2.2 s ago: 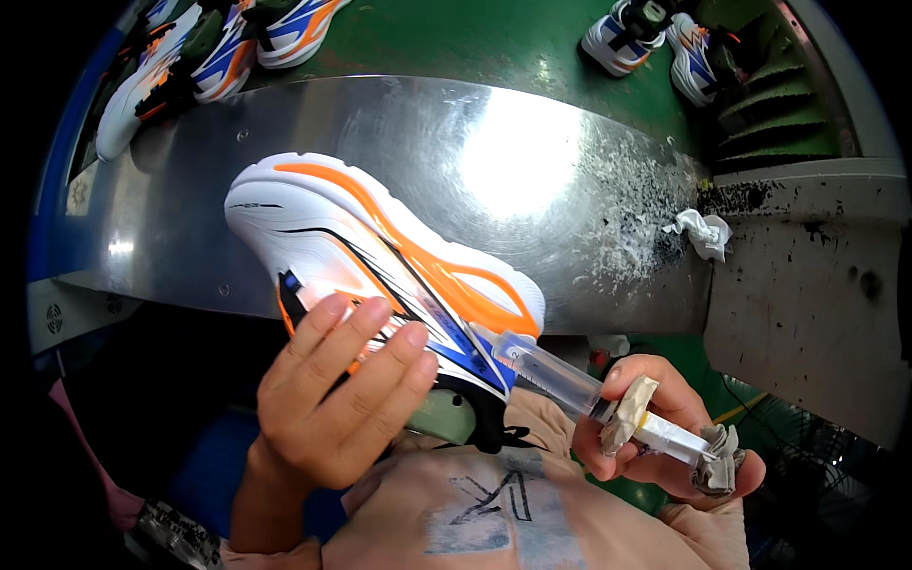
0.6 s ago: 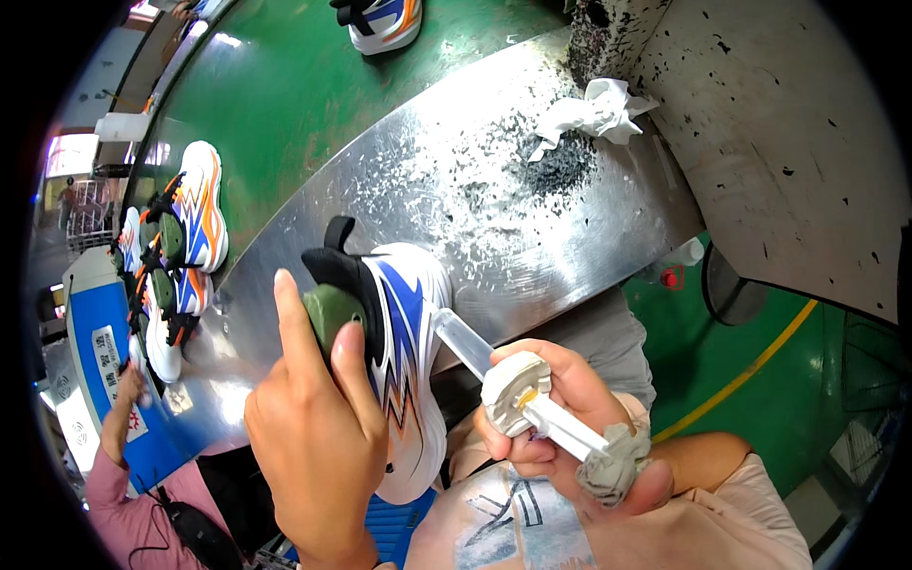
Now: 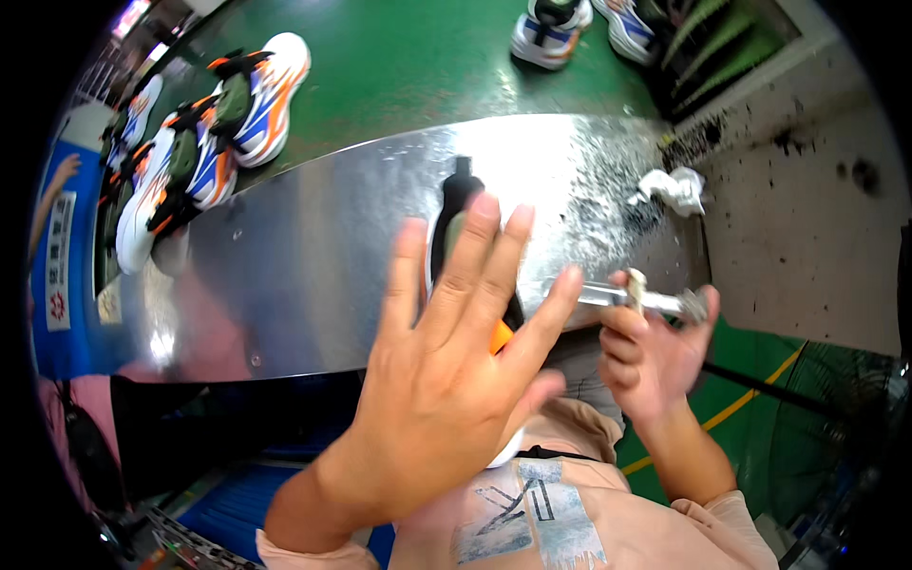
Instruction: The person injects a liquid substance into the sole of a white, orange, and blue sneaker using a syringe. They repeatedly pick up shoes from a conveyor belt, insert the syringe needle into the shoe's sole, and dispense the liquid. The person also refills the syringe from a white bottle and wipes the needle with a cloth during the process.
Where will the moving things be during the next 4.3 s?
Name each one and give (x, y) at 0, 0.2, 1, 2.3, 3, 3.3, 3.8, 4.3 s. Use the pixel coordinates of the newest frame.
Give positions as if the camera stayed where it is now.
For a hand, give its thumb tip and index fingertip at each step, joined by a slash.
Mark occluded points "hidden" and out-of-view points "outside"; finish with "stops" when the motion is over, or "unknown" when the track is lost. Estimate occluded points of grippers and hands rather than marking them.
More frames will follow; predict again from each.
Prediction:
clear syringe with taped plunger: (624, 298) (487, 263) (639, 383) (632, 348) (634, 276) (620, 324) (629, 297) (606, 330)
white, orange and blue sneaker: (463, 264) (408, 347) (425, 388) (439, 254) (476, 11) stops
white, orange and blue sneaker: (265, 100) (265, 100) (265, 100) (265, 100) (265, 100) (259, 95) (284, 169) (386, 241)
left hand: (506, 366)/(539, 279) (401, 400)/(407, 390) (407, 433)/(391, 448) (395, 291)/(353, 197) outside (237, 109)/(199, 101) (251, 220)/(225, 166) (345, 284)/(378, 201)
right hand: (717, 288)/(614, 279) (635, 143)/(454, 251) (855, 369)/(626, 365) (708, 465)/(610, 329) (625, 388)/(608, 256) (605, 419)/(618, 293) (596, 407)/(611, 292) (598, 423)/(602, 300)

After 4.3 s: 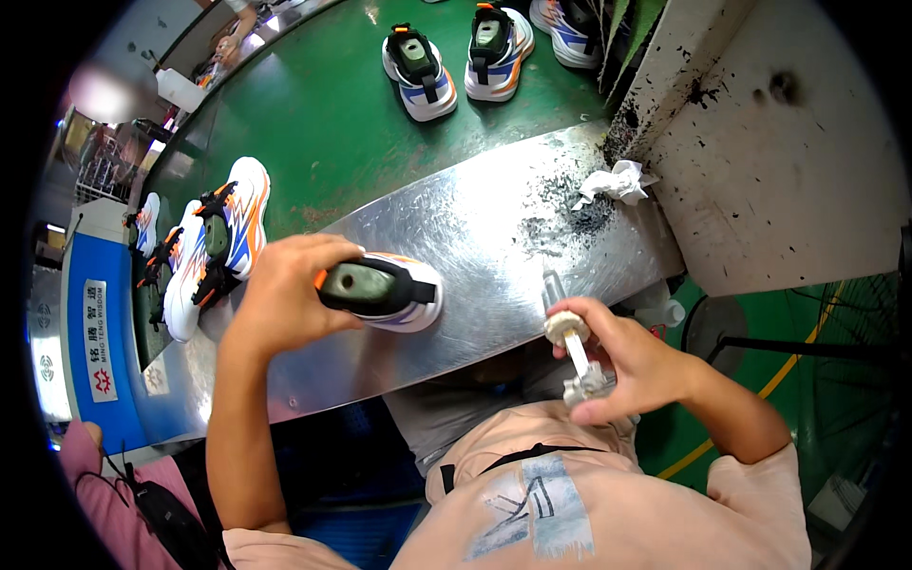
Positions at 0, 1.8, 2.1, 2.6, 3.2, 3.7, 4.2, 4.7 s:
clear syringe with taped plunger: (566, 328) (262, 319) (381, 322) (536, 363) (573, 338) (577, 330) (580, 349) (585, 300)
white, orange and blue sneaker: (378, 289) (436, 349) (415, 354) (404, 356) (405, 354) (444, 314) (472, 326) (459, 288)
left hand: (349, 327)/(360, 261) (433, 427)/(435, 405) (426, 431)/(431, 412) (416, 414)/(408, 388) (414, 400)/(396, 359) (433, 346)/(437, 263) (459, 292)/(413, 246) (473, 343)/(474, 268)
right hand: (573, 412)/(560, 302) (163, 216)/(256, 314) (397, 214)/(375, 314) (714, 321)/(521, 346) (699, 297)/(561, 334) (700, 329)/(543, 330) (688, 400)/(542, 339) (686, 275)/(571, 288)

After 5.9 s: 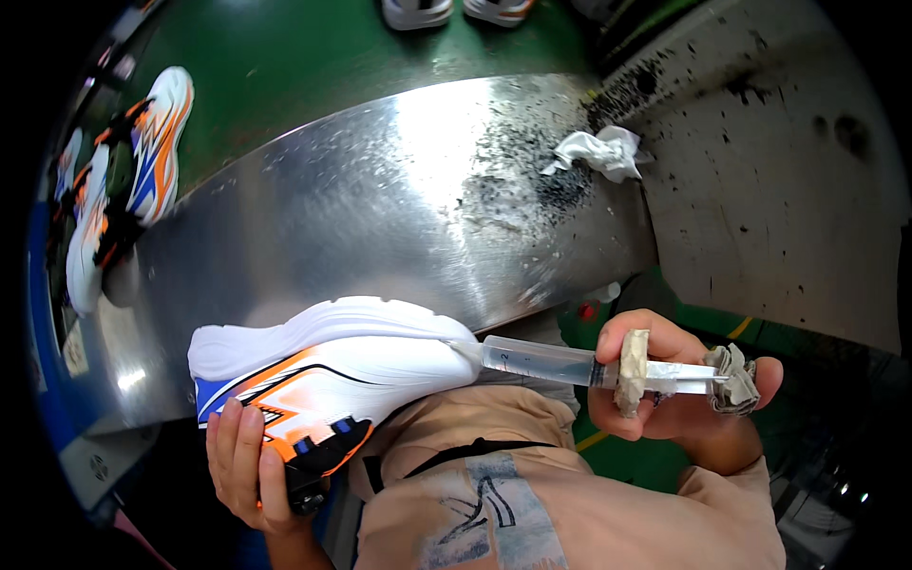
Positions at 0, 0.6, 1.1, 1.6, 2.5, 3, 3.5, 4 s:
clear syringe with taped plunger: (610, 373) (575, 351) (567, 373) (616, 280) (543, 203) (527, 200) (533, 200) (536, 208)
white, orange and blue sneaker: (325, 388) (336, 302) (310, 274) (319, 286) (321, 327) (337, 331) (351, 328) (348, 330)
left hand: (315, 439)/(267, 447) (287, 355)/(240, 263) (257, 313)/(229, 199) (275, 336)/(227, 237) (301, 417)/(217, 392) (322, 419)/(242, 401) (331, 417)/(251, 402) (330, 414)/(249, 396)
right hand: (812, 355)/(573, 344) (712, 394)/(526, 328) (653, 415)/(526, 326) (655, 420)/(585, 233) (489, 256)/(509, 150) (487, 246)/(510, 159) (495, 236)/(517, 159) (499, 241)/(518, 170)

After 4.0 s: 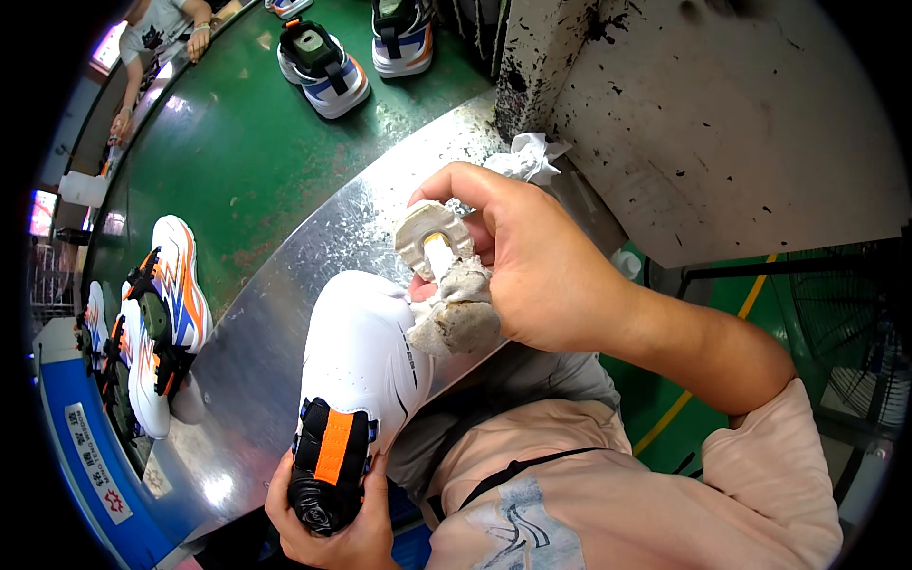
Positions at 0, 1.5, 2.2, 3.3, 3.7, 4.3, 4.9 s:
clear syringe with taped plunger: (439, 254) (459, 254) (473, 250) (530, 298) (480, 305) (409, 266) (431, 270)
white, orange and blue sneaker: (356, 392) (391, 375) (366, 388) (357, 403) (353, 407) (354, 425) (374, 421)
left hand: (362, 461)/(291, 457) (388, 449)/(321, 443) (349, 460)/(283, 451) (359, 472)/(293, 455) (346, 484)/(282, 465) (366, 497)/(299, 498) (395, 491)/(324, 496)
right hand: (417, 293)/(413, 230) (455, 281)/(446, 216) (437, 299)/(443, 217) (566, 306)/(490, 294) (500, 365)/(458, 312) (403, 335)/(397, 326) (422, 327)/(426, 323)

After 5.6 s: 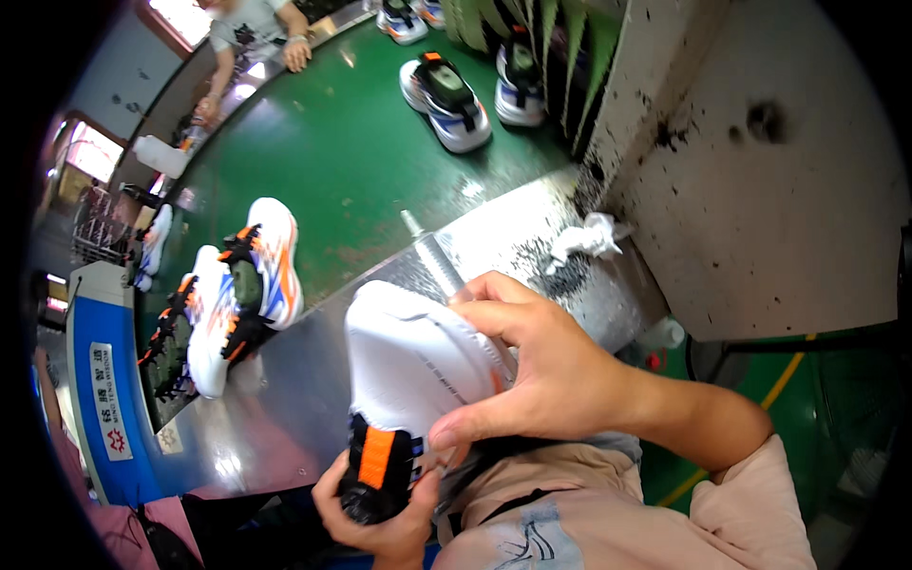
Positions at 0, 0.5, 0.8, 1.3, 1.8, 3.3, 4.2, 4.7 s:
clear syringe with taped plunger: (445, 271) (403, 250) (389, 259) (378, 282) (383, 280) (368, 272) (373, 269) (398, 250)
white, orange and blue sneaker: (413, 392) (397, 387) (379, 396) (368, 406) (372, 405) (370, 415) (375, 410) (390, 387)
left hand: (425, 473)/(342, 457) (338, 419)/(291, 265) (343, 382)/(341, 284) (336, 387)/(325, 319) (339, 382)/(330, 317) (291, 353)/(306, 331) (300, 346)/(309, 324) (350, 430)/(354, 250)
right hand: (437, 433)/(434, 324) (399, 417)/(405, 324) (388, 424)/(385, 332) (382, 430)/(402, 358) (384, 431)/(406, 359) (376, 428)/(390, 351) (382, 426)/(371, 337) (394, 411)/(395, 328)

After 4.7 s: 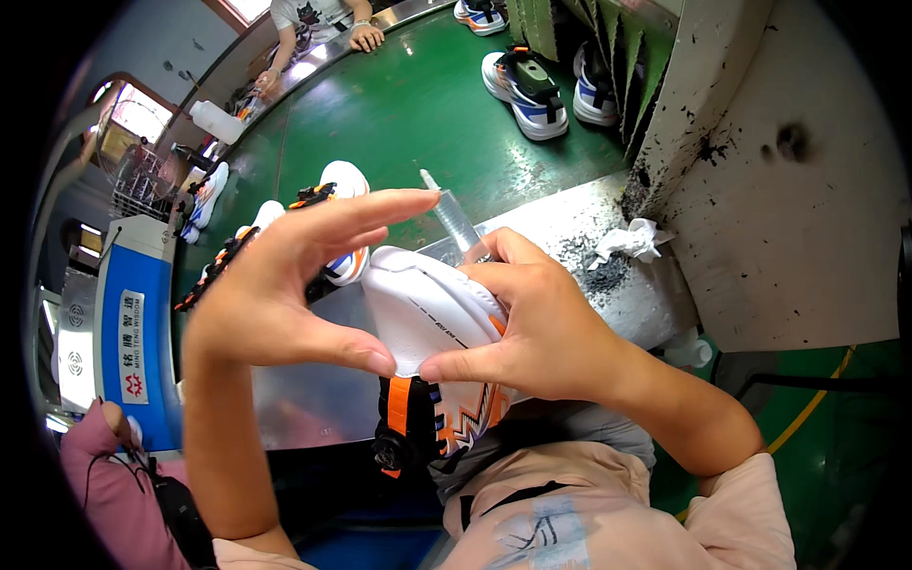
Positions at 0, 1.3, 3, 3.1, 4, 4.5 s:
clear syringe with taped plunger: (459, 228) (513, 321) stops
white, orange and blue sneaker: (435, 349) (483, 407) (476, 441) (476, 441) (477, 443) (469, 442)
left hand: (396, 376)/(424, 217) (508, 384)/(484, 349) (505, 423)/(473, 376) (504, 424)/(473, 376) (508, 412)/(473, 371) (503, 417)/(463, 374)
right hand: (436, 371)/(447, 297) (528, 344)/(534, 333) (526, 369)/(527, 364) stops

